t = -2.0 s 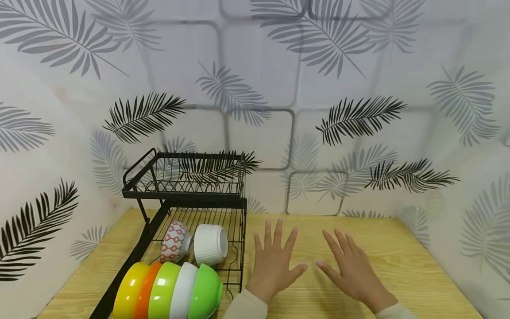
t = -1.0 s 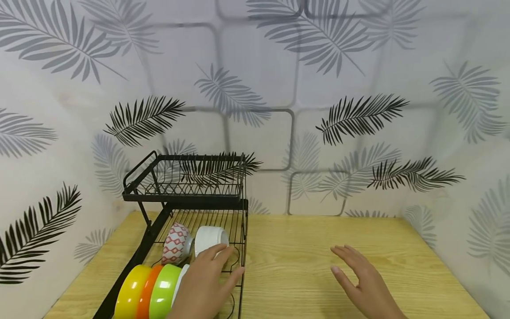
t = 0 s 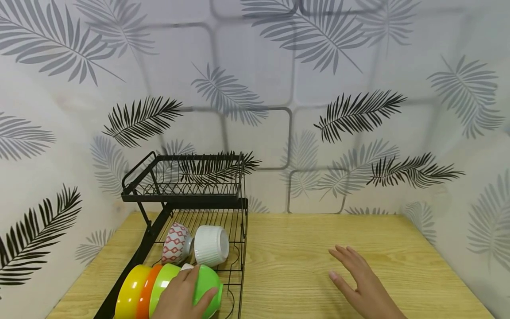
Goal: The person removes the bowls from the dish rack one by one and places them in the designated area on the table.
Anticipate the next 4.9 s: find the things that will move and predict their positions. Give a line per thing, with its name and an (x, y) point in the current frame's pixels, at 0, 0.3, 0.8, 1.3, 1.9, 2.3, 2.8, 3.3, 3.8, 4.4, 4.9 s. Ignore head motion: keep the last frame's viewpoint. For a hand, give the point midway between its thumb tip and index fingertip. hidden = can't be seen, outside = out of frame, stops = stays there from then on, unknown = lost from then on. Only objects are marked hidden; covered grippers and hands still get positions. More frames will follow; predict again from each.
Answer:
bright green bowl: (209, 290) (209, 290) (210, 291) (212, 290) (211, 291) (210, 291) (210, 291) (212, 290) (214, 286) (217, 284) (226, 279)
left hand: (214, 269) (213, 277) (211, 282) (214, 285) (213, 287) (211, 286) (211, 284) (212, 281) (213, 277) (214, 280) (221, 283)

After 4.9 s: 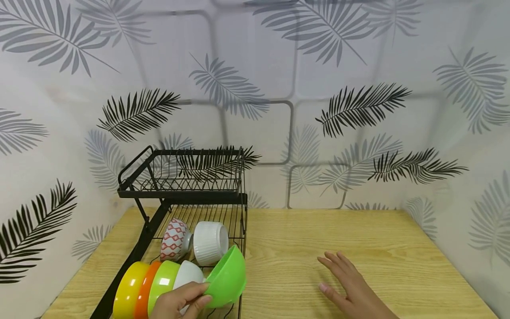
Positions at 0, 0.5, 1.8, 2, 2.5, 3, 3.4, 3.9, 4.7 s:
bright green bowl: (226, 277) (239, 274) (259, 266) (262, 265) (271, 265) (282, 266) (292, 268) (299, 271) (300, 273)
left hand: (221, 281) (236, 284) (250, 280) (261, 278) (260, 278) (274, 276) (293, 287) (300, 290) (300, 289)
right hand: (315, 261) (314, 261) (317, 261) (318, 261) (316, 262) (314, 262) (315, 264) (310, 272) (309, 288)

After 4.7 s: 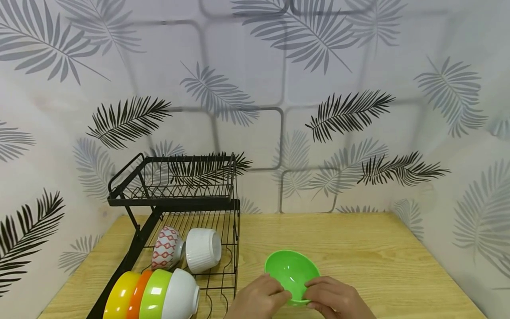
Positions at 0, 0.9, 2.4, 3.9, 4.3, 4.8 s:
bright green bowl: (292, 276) (292, 280) (282, 260) (276, 245) stops
left hand: (293, 292) (289, 293) (213, 255) (197, 266) (192, 263) (191, 266)
right hand: (302, 291) (301, 298) (289, 278) (280, 257) (279, 259) (278, 261)

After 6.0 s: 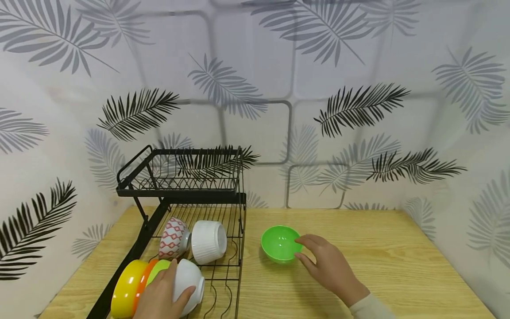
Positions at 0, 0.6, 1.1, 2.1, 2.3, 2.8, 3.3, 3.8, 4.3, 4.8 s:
smooth white bowl: (188, 286) (188, 286) (188, 286) (188, 287) (188, 287) (188, 287) (190, 287) (194, 281) (198, 277) (202, 274)
right hand: (293, 241) (298, 245) (298, 249) (298, 252) (298, 252) (296, 254) stops

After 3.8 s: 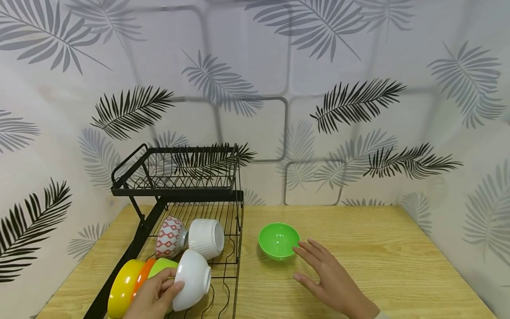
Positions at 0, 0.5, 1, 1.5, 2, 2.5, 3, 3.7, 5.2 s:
smooth white bowl: (191, 280) (195, 276) (199, 273) (208, 269) (208, 266) (223, 260) (238, 260) (254, 262) (278, 265)
left hand: (193, 269) (194, 267) (196, 267) (204, 272) (210, 276) (223, 278) (235, 281) (253, 281) (279, 291)
right hand: (292, 253) (292, 254) (292, 254) (291, 255) (291, 255) (291, 256) (292, 256) (294, 258) (296, 264)

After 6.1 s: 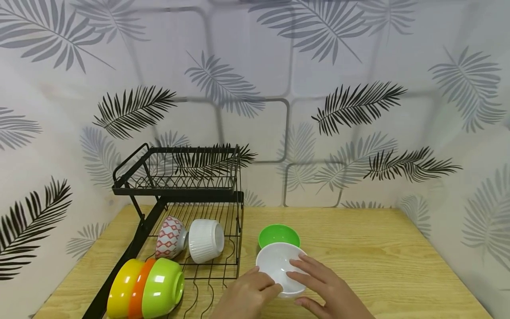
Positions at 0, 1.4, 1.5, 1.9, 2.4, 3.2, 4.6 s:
smooth white bowl: (282, 269) (282, 271) (282, 271) (281, 271) (281, 270) (288, 252) (284, 237)
left hand: (281, 286) (275, 283) (274, 283) (274, 283) (275, 281) (241, 264) (212, 263)
right hand: (289, 278) (289, 289) (289, 290) (288, 289) (288, 288) (291, 269) (284, 251)

